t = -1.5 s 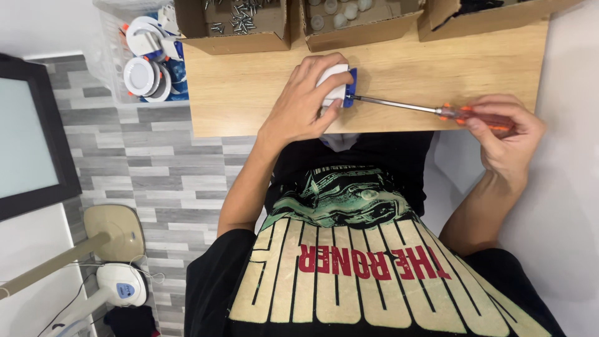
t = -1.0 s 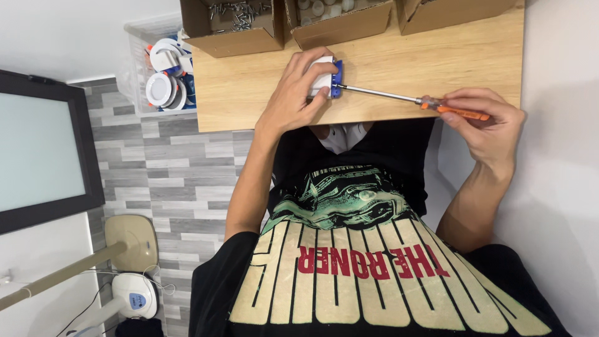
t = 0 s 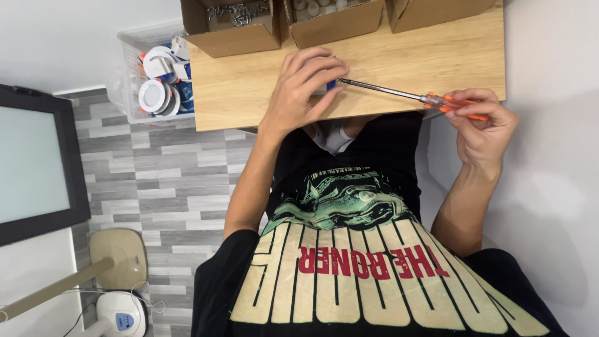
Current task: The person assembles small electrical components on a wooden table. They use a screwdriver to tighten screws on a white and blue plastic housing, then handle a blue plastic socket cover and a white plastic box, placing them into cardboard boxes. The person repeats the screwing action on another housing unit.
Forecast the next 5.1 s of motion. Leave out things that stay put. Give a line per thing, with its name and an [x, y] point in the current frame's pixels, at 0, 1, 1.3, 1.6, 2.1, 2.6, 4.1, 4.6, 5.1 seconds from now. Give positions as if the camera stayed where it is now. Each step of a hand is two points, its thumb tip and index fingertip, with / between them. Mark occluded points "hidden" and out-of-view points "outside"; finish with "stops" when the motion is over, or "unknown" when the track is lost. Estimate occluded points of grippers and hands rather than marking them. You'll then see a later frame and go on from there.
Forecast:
orange-handled screwdriver: [429, 99] [452, 107] [453, 104] [446, 103] [446, 114] [436, 115] [429, 118] stops
white plastic housing box: hidden [310, 72] [314, 81] [318, 86] [320, 91] stops
left hand: [345, 94]/[347, 77] [275, 49]/[267, 39] [336, 108]/[327, 70] [341, 111]/[331, 73] [342, 116]/[334, 95] [340, 112]/[335, 101] [337, 112]/[344, 97] stops
right hand: [448, 118]/[461, 119] [477, 126]/[499, 119] [502, 104]/[504, 101] [496, 100]/[500, 96] [500, 104]/[502, 101] [486, 109]/[489, 105] [457, 126]/[462, 115] [454, 126]/[465, 118] [459, 117]/[462, 106]

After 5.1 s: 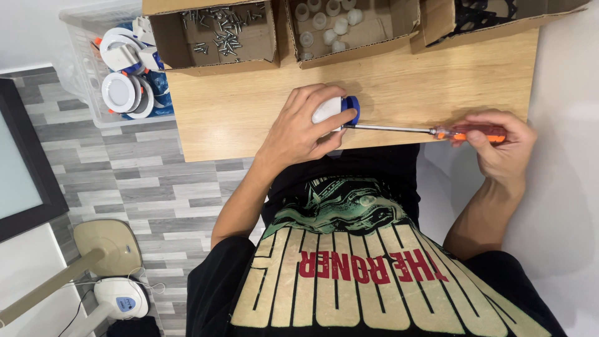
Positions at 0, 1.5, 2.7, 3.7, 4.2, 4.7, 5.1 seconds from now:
orange-handled screwdriver: [434, 132] [437, 131] [439, 129] [440, 132] [439, 130] [442, 128] [447, 130]
right hand: [468, 133]/[470, 119] [472, 129]/[473, 122] [470, 133]/[473, 124] [474, 125]/[467, 119] [477, 122]/[467, 118] [463, 140]/[477, 130] [470, 140]/[484, 134]

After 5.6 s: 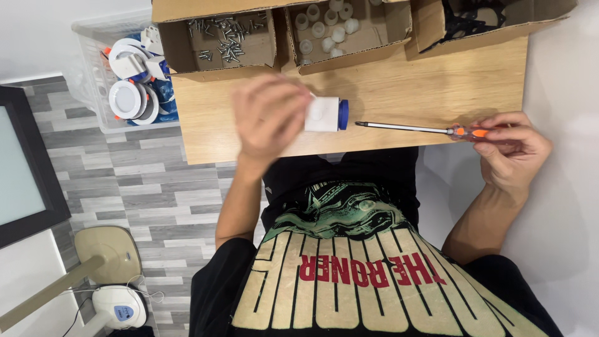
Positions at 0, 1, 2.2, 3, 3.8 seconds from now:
orange-handled screwdriver: [449, 131] [457, 130] [438, 129] [431, 131] [430, 135]
left hand: [317, 105]/[309, 102] [356, 140]/[344, 110] [354, 138]/[352, 117] stops
right hand: [476, 144]/[490, 137] [509, 132]/[511, 122] [483, 129]/[485, 123] [468, 135]/[469, 122] [473, 127]/[460, 125]

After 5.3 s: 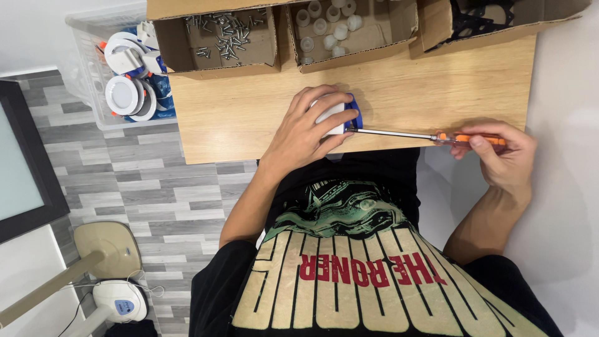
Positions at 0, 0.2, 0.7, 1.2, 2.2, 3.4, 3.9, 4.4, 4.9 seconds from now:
right hand: [471, 139]/[465, 130] [465, 146]/[473, 134] [465, 139]/[468, 130] [468, 134]/[465, 127] [479, 135]/[470, 124] [467, 141]/[476, 131] [471, 135]/[472, 128] [479, 133]/[470, 127] [465, 144]/[478, 135]

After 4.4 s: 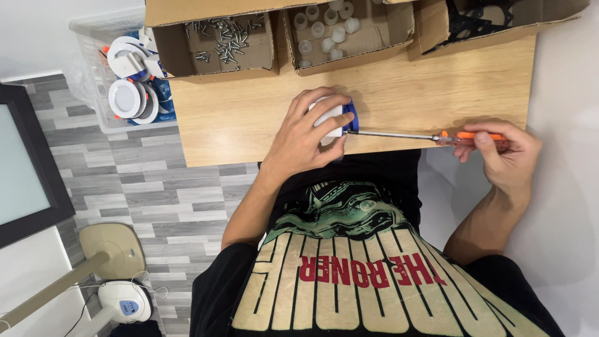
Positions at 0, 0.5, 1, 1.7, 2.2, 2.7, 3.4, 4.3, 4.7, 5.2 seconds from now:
orange-handled screwdriver: [437, 139] [439, 135] [442, 140] [456, 121] [442, 108] [422, 105] [416, 107] stops
white plastic housing box: [328, 119] [328, 121] [326, 119] [324, 122] [324, 122] [335, 123] [325, 120] [347, 118] [329, 140] [329, 140]
blue socket cover with black core: [351, 117] [351, 118] [348, 118] [346, 121] [346, 121] [348, 118] [343, 125] [330, 118] [341, 132] [339, 135]
small metal screw: [345, 133] [345, 133] [345, 132] [285, 94] hidden hidden hidden hidden hidden hidden
left hand: [346, 139]/[352, 123] [346, 138]/[352, 125] [349, 136]/[350, 124] [289, 107]/[278, 102] [314, 127]/[304, 122] [357, 148]/[356, 109] [359, 153]/[359, 116] [350, 145]/[343, 112] [351, 166]/[348, 127] [348, 166]/[343, 130]
right hand: [477, 135]/[469, 129] [463, 146]/[476, 137] [475, 144]/[479, 133] [492, 131]/[498, 123] [470, 123]/[481, 116] [442, 124]/[451, 116] [401, 135]/[410, 129] [358, 141]/[361, 131] [362, 121]/[358, 110] [366, 120]/[363, 124]

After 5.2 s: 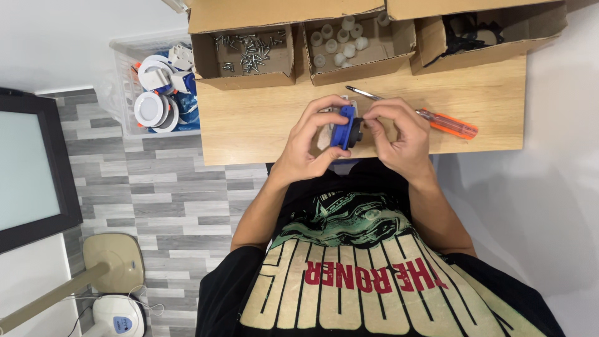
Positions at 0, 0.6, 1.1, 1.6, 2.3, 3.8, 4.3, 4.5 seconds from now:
orange-handled screwdriver: [421, 113] [421, 113] [421, 113] [410, 113] [370, 185] [358, 194] [357, 191] [363, 184]
blue socket cover with black core: [345, 128] [299, 134] [300, 143] [301, 153] [310, 140] [320, 161] stops
thin black gasket: [355, 126] [493, 66] hidden hidden hidden hidden hidden hidden
left hand: [353, 156]/[349, 123] [284, 150]/[295, 120] [275, 138]/[307, 128] [277, 141]/[313, 141] [291, 133]/[319, 125] [294, 155]/[333, 148] [297, 159]/[334, 153] [300, 157]/[335, 151]
right hand: [370, 119]/[367, 121] [528, 75]/[524, 73] [402, 116]/[404, 110] [411, 120]/[409, 115] [379, 196]/[365, 174] [360, 200]/[351, 172] [358, 200]/[350, 170] [361, 188]/[357, 170]

